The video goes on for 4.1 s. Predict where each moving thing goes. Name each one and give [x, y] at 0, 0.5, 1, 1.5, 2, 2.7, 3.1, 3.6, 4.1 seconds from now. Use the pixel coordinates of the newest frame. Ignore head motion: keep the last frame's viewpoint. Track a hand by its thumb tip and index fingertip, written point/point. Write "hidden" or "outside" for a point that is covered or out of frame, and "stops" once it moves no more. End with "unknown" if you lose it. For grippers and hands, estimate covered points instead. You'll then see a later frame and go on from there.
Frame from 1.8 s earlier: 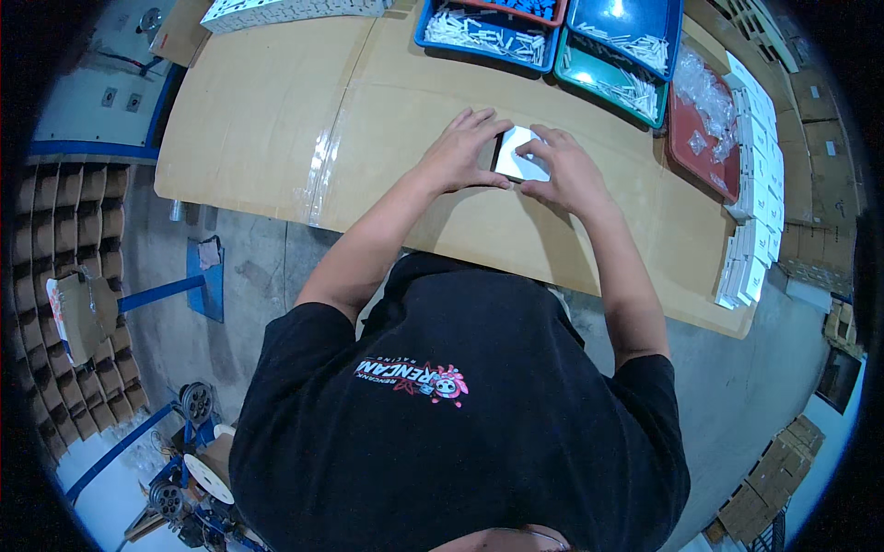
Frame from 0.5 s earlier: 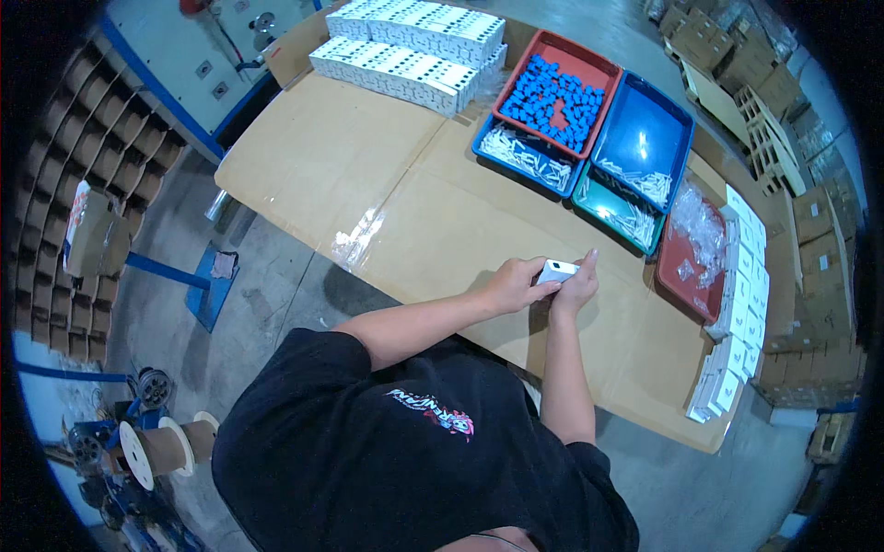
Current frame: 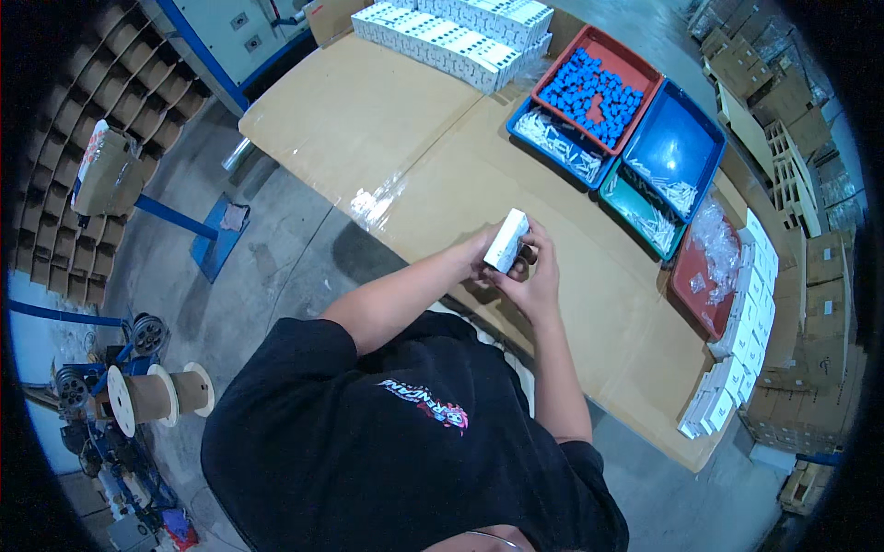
white square plastic box: [507, 240] [496, 202] [415, 85] outside outside outside outside hidden hidden
left hand: [517, 215]/[529, 248] [500, 233]/[484, 182] [427, 100]/[405, 74] outside outside [385, 4]/outside [384, 49]/[369, 39] [451, 150]/[447, 134] [462, 164]/[459, 152]
right hand: [491, 273]/[524, 237] [490, 236]/[492, 211] [428, 206]/[437, 176] [415, 191]/[423, 171] [414, 198]/[421, 180] [416, 196]/[421, 178] [415, 189]/[423, 177] [456, 202]/[460, 198] [697, 386]/[707, 388]

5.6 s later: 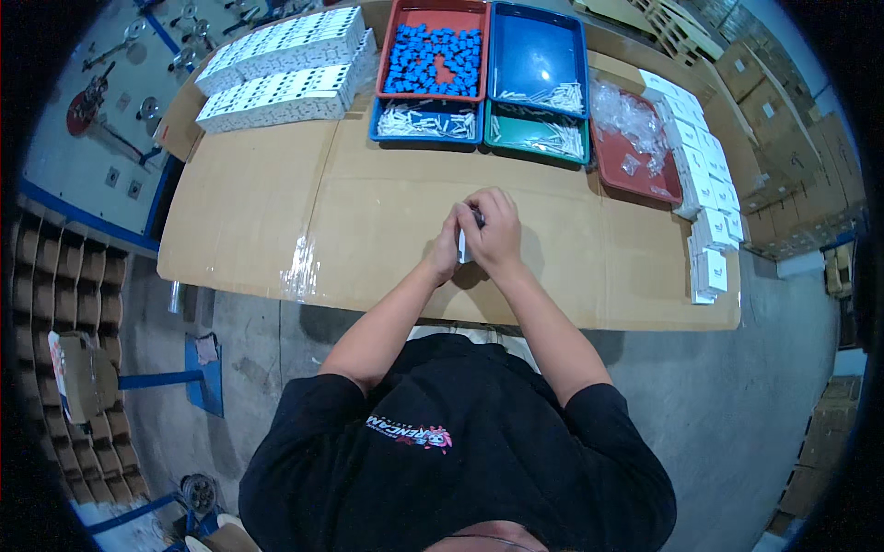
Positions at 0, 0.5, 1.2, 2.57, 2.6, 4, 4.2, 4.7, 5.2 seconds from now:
white plastic box base: [464, 243] [461, 238] [466, 242] [464, 205] stops
white plastic box cover: [471, 232] [469, 224] [476, 222] [525, 219] [523, 219] [509, 209] stops
left hand: [452, 206]/[483, 206] [454, 199]/[479, 203] [456, 200]/[484, 207] [474, 221]/[456, 198] [474, 220]/[459, 197] [447, 216]/[468, 210] stops
right hand: [459, 208]/[470, 209] [453, 195]/[471, 202] [459, 198]/[481, 210] [528, 233]/[535, 229] [527, 233]/[535, 230] [504, 241]/[506, 227] stops

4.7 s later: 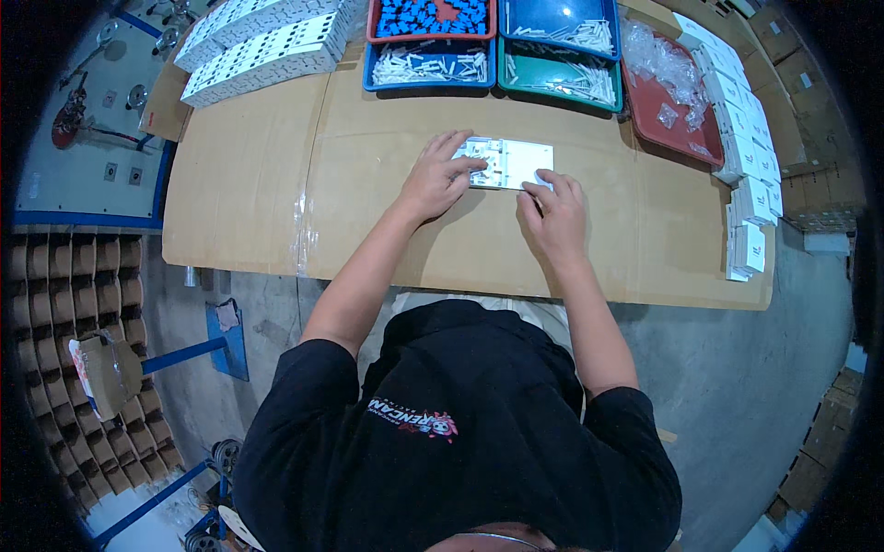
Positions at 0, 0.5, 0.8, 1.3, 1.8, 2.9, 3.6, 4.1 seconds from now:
small clear plastic bag: hidden hidden hidden [668, 120] [645, 97] [519, 214] [507, 214] [512, 150]
left hand: [463, 174]/[481, 166] [463, 175]/[481, 164] [449, 160]/[457, 147] [447, 161]/[453, 150] [444, 155]/[443, 135] [529, 228]/[528, 215] [519, 233]/[521, 194] [517, 159]/[519, 134]
right hand: [526, 198]/[527, 188] [527, 197]/[528, 188] [550, 184]/[555, 171] [667, 116]/[678, 117] [635, 94]/[649, 89] [531, 233]/[533, 212] [526, 240]/[522, 222] [538, 180]/[541, 160]

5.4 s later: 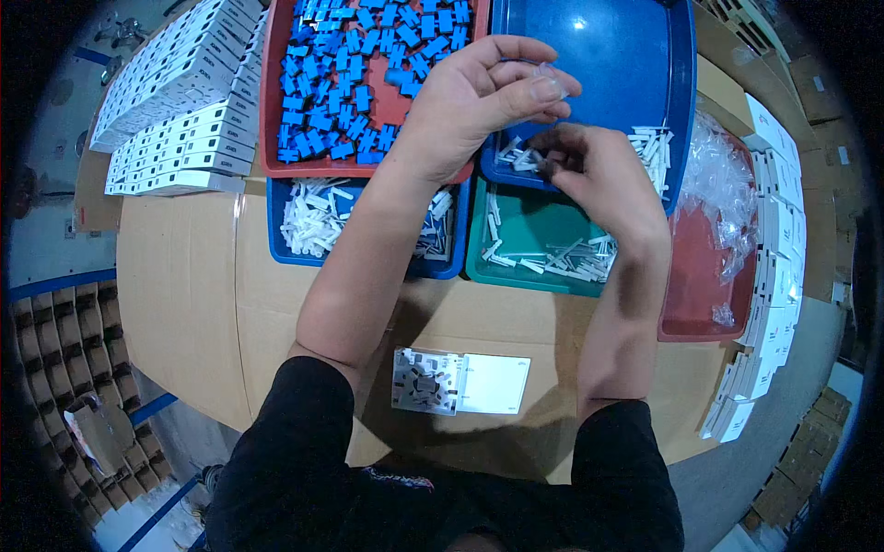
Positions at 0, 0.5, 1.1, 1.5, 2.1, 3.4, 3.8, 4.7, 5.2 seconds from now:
small clear plastic bag: [547, 86] [531, 92] [550, 110] [548, 111] [523, 138] [511, 97] [523, 107] [516, 102] [512, 100]
white wall plug: hidden [538, 172] [598, 96] [557, 111] [513, 143] [503, 110] [513, 124] [507, 117] [504, 114]
left hand: [553, 85]/[550, 53] [536, 81]/[539, 51] [554, 132]/[550, 74] [558, 123]/[546, 85] [551, 117]/[545, 92] [510, 52]/[529, 52] [524, 64]/[540, 66] unknown
right hand: [554, 166]/[540, 147] [556, 183]/[543, 165] [615, 113]/[615, 92] [573, 122]/[580, 109] [553, 146]/[552, 112] [541, 152]/[541, 141] [605, 90]/[603, 72] [535, 165]/[531, 155] [542, 159]/[538, 149]

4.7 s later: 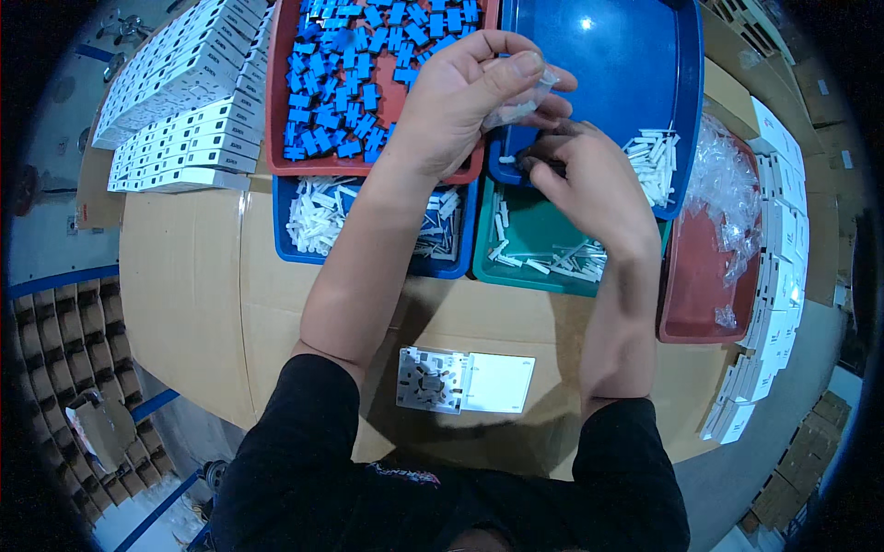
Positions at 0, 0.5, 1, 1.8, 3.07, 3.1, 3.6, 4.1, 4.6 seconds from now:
small clear plastic bag: [523, 103] [519, 100] [521, 103] [525, 109] [538, 127] [538, 127] [533, 131] [531, 121] [529, 121]
white wall plug: [514, 118] [511, 114] [515, 115] [524, 120] [529, 136] [529, 136] hidden hidden hidden
white wall plug: hidden hidden hidden [603, 93] [555, 119] [554, 122] hidden hidden hidden
right hand: [540, 165]/[537, 155] [547, 159]/[544, 149] [528, 172]/[532, 154] [599, 105]/[601, 97] [581, 105]/[579, 94] [581, 106]/[579, 95] [565, 134]/[572, 105] [645, 144]/[643, 131] [568, 177]/[567, 168]

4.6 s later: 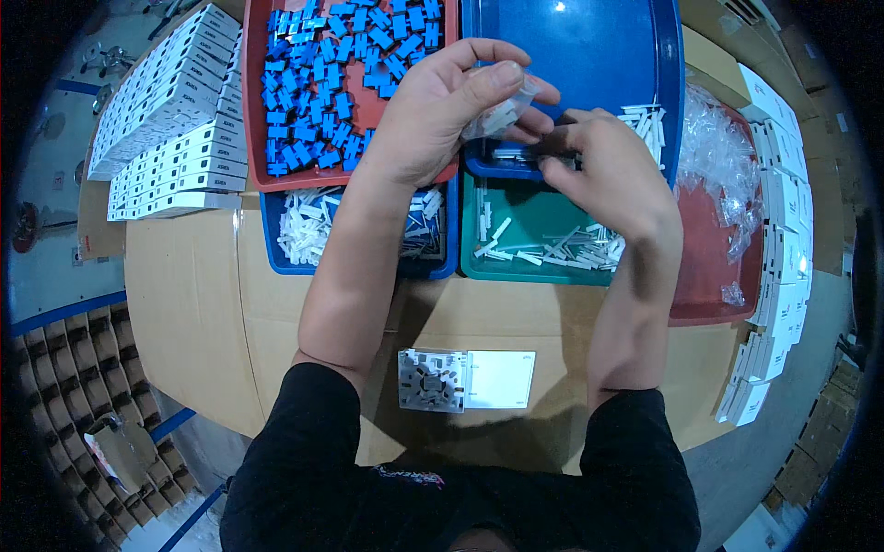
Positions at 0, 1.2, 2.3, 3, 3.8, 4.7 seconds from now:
right hand: [552, 165]/[550, 155] [536, 187]/[535, 160] [569, 84]/[570, 62] [613, 58]/[591, 63] [522, 192]/[518, 160] [535, 191]/[541, 157]

